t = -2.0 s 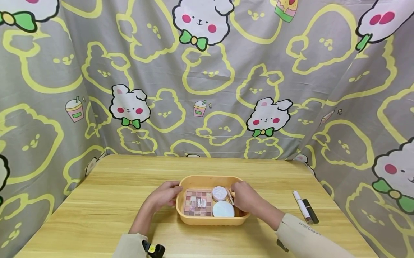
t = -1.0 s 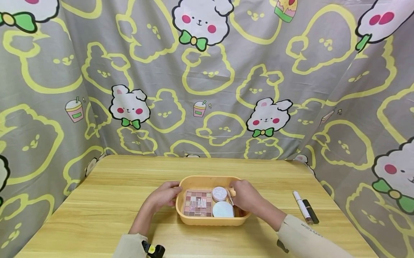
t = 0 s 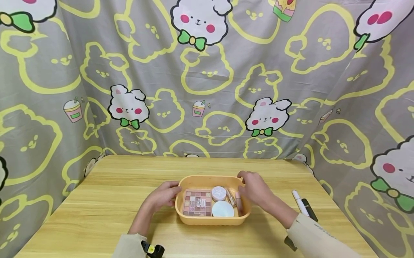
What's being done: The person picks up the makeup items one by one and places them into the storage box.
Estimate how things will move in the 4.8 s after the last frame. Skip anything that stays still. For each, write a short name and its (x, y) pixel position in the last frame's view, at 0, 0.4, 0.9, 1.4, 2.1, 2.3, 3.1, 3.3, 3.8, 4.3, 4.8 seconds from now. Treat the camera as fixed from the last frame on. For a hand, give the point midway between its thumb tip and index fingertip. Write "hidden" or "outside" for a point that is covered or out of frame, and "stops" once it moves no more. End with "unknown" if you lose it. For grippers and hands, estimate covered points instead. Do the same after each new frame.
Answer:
right hand: (240, 183) (247, 179) (259, 178) (270, 180) (286, 185) (290, 188) (300, 197) stops

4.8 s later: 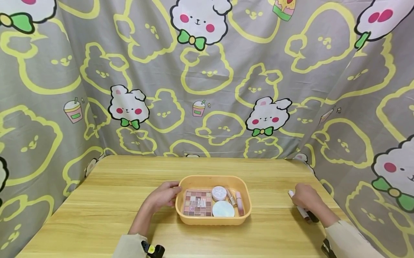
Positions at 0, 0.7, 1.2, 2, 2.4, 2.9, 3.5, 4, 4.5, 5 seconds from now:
white pen-shaped makeup tool: (299, 206) (299, 205) (297, 206) (296, 205) (293, 201) (288, 196) (279, 189) (270, 186) (263, 183) (254, 182)
right hand: (300, 200) (300, 203) (300, 202) (299, 203) (296, 201) (289, 197) (279, 187) (270, 185) (263, 183) (255, 181)

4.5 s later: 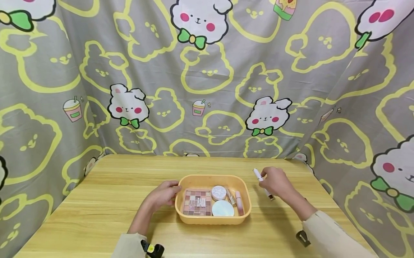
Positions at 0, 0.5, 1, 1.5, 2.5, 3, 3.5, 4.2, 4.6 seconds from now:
white pen-shaped makeup tool: (263, 183) (255, 182) (247, 183) (238, 185) (225, 194) (221, 199) (219, 202) stops
right hand: (263, 183) (255, 181) (246, 182) (236, 184) (222, 194) (218, 198) stops

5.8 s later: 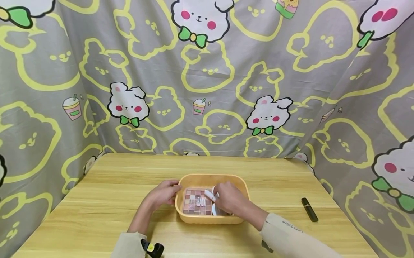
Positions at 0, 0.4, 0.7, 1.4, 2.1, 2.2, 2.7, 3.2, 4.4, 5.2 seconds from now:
right hand: (217, 200) (217, 200) (217, 196) (222, 190) (233, 184) (235, 184) (248, 181) (265, 181) (294, 188) (303, 196)

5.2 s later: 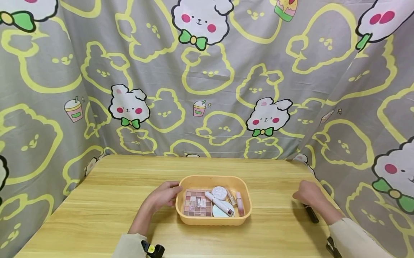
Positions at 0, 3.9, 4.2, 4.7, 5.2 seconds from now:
black makeup tube: (311, 213) hidden (306, 206) (300, 202) (296, 198)

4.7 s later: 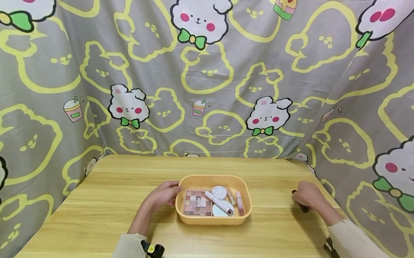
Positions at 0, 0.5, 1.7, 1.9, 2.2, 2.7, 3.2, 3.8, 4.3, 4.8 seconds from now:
black makeup tube: (300, 201) (296, 198) (282, 193) (280, 192) (277, 192) (272, 189) (265, 186) (257, 184) (248, 183) (239, 185)
right hand: (303, 202) (298, 199) (282, 192) (280, 192) (277, 191) (272, 189) (265, 185) (256, 182) (247, 182) (238, 184)

